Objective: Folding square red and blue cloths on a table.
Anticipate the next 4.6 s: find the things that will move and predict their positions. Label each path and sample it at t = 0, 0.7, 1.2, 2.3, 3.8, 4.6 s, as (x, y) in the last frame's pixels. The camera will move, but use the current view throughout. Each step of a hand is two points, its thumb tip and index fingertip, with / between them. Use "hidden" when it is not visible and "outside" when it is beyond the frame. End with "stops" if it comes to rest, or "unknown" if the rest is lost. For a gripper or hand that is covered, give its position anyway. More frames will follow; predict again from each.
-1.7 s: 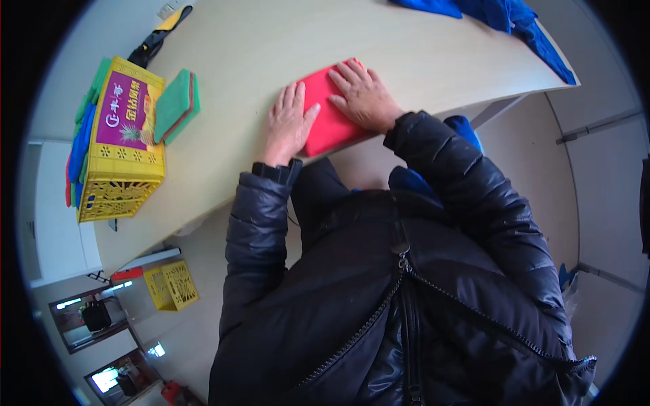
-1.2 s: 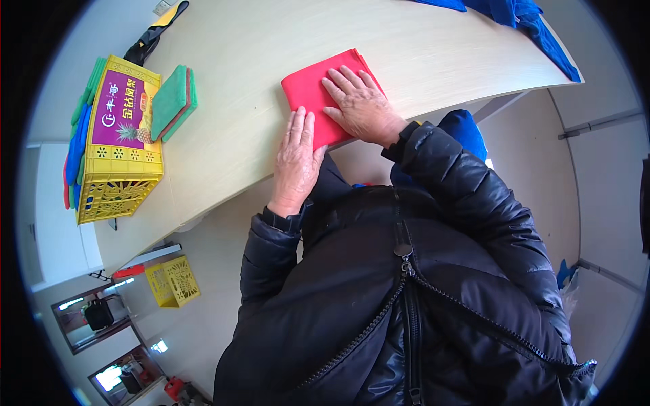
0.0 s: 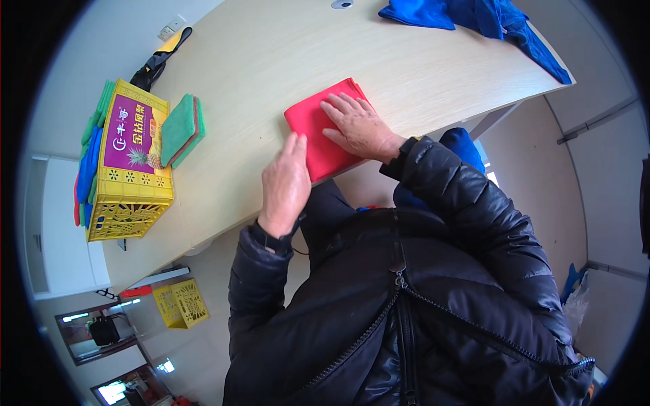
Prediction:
left hand: (309, 165)/(303, 136) (310, 133)/(293, 107) (313, 163)/(296, 143) (333, 126)/(316, 103) (311, 140)/(285, 116) (316, 173)/(289, 149)
right hand: (325, 134)/(325, 106) (360, 167)/(349, 141) (356, 109)/(344, 92) (337, 125)/(337, 97) (320, 121)/(317, 97) (334, 120)/(334, 92)

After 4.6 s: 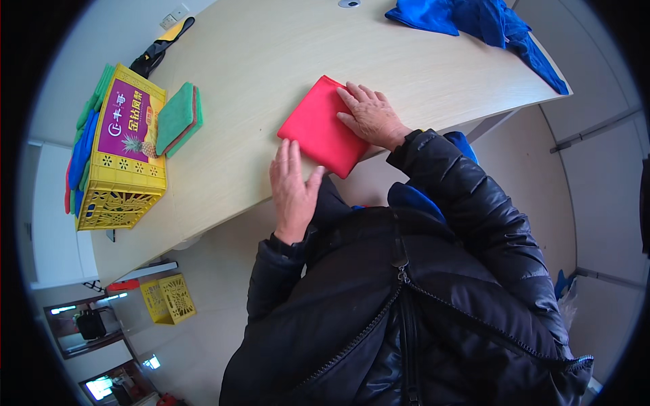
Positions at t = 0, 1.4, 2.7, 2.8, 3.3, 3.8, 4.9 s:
folded red cloth: (333, 126) (328, 125) (324, 128) (326, 127) (327, 126) (327, 129) (158, 110)
left hand: (319, 167)/(293, 141) (333, 172)/(314, 141) unknown
right hand: (339, 115)/(341, 88) (333, 145)/(327, 117) (320, 110)/(324, 85) (324, 108)/(329, 82) (325, 127)/(320, 103) (344, 111)/(348, 84) (361, 124)/(361, 102)

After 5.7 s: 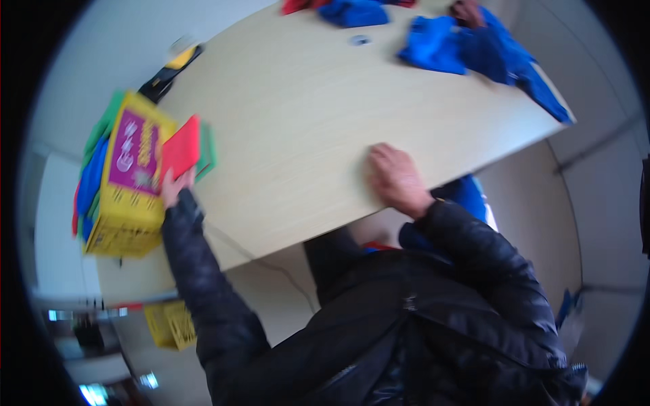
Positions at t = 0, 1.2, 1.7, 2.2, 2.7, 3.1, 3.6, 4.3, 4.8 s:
blue cloth: (433, 45) (422, 48) (365, 151) (362, 159) (369, 175) (342, 170) (340, 114) (359, 95) (363, 157)
left hand: (158, 170)/(170, 163) (301, 215)/(300, 217) (320, 209)/(311, 186) (325, 204)/(317, 198) (301, 194)/(300, 194) (234, 164)/(240, 166) (129, 146)/(135, 150) (155, 175)/(162, 175) (216, 228)/(222, 233)
right hand: (365, 179)/(362, 155) (421, 82)/(421, 82) (320, 201)/(322, 202) (343, 206)/(343, 195) (359, 237)/(358, 229) (416, 168)/(413, 156) (506, 42)/(499, 38) (534, 94)/(529, 89) (501, 162)/(495, 160)

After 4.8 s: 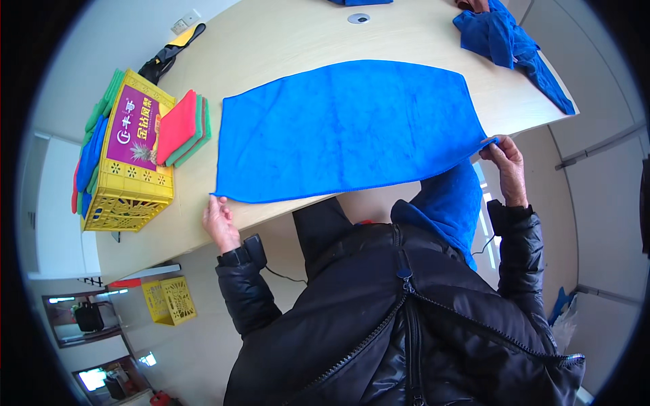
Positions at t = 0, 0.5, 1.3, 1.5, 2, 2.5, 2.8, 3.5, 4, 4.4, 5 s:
blue cloth: (347, 129) (326, 132) (314, 139) (320, 143) (320, 151) (330, 130) (343, 96) (314, 114) (307, 90) (339, 72) (349, 102)
left hand: (210, 196)/(216, 200) (221, 192)/(222, 210) (307, 128)/(306, 124) (310, 134)/(312, 130) (310, 132)/(309, 126) (351, 193)/(343, 184) (291, 200)/(285, 199) (164, 159)/(150, 163) (123, 132)/(115, 125) (190, 47)/(189, 43) (257, 137)/(258, 117)
right hand: (494, 143)/(488, 141) (486, 134)/(481, 131) (324, 139)/(321, 125) (325, 139)/(322, 123) (322, 138)/(309, 122) (330, 66)/(325, 56) outside outside outside outside (344, 160)/(339, 153)

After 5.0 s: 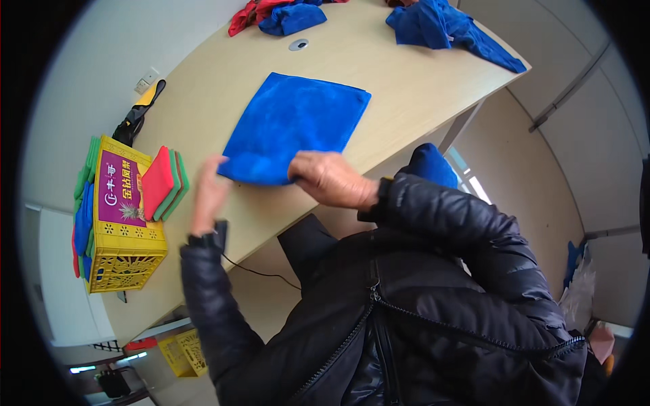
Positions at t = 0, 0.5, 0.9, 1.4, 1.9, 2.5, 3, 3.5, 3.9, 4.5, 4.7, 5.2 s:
blue cloth: (295, 127) (285, 146) (280, 155) (278, 161) (277, 165) (278, 168) (274, 167) (251, 170) (223, 167) (231, 161) (230, 162) (259, 150)
left hand: (225, 180)/(222, 162) (263, 206)/(260, 201) (228, 215)/(230, 210) (231, 223)/(232, 218) (235, 229)/(237, 226) (240, 233)/(241, 231) (228, 233)/(229, 230) (173, 219)/(174, 213) (109, 202)/(107, 189) (109, 211)/(107, 195) (111, 213)/(108, 197) (131, 169)/(136, 161)
right hand: (299, 179)/(293, 173) (325, 169)/(313, 154) (361, 137)/(356, 132) (345, 128)/(345, 124) (358, 152)/(355, 148) (356, 150)/(355, 156) (354, 142)/(355, 148) (333, 118)/(333, 115) (332, 63)/(326, 57) (355, 38)/(341, 26) (358, 46)/(341, 36) (344, 30)/(339, 26)

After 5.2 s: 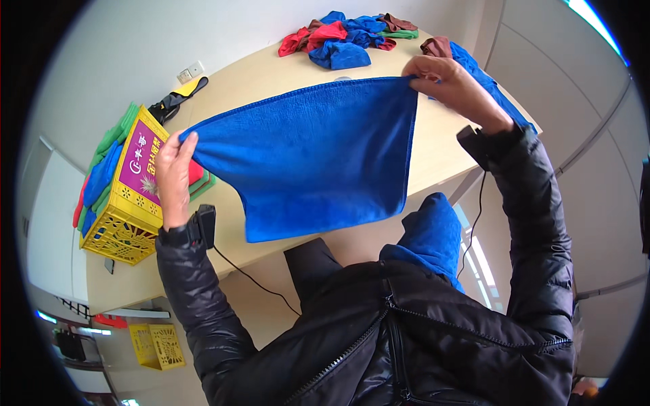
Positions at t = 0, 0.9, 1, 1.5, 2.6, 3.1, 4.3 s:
blue cloth: (320, 157) (323, 163) (325, 166) (333, 176) (346, 175) stops
left hand: (192, 135)/(196, 131) (266, 228)/(267, 222) (267, 232)/(268, 225) (276, 237)/(276, 233) (360, 133)/(366, 132) (357, 132)/(361, 129) (367, 132)/(369, 130)
right hand: (408, 81)/(404, 77) (398, 184)/(394, 181) (400, 187)/(396, 184) (405, 192)/(400, 190) (391, 199)/(394, 192) (390, 200)/(393, 192) (401, 192)/(399, 187)

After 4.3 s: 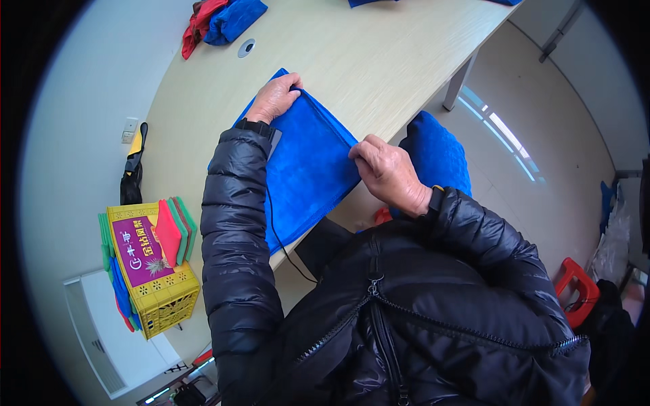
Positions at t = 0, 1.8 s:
left hand: (297, 92)/(298, 88) (284, 74)/(287, 67)
right hand: (362, 159)/(356, 157) (321, 152)/(322, 113)

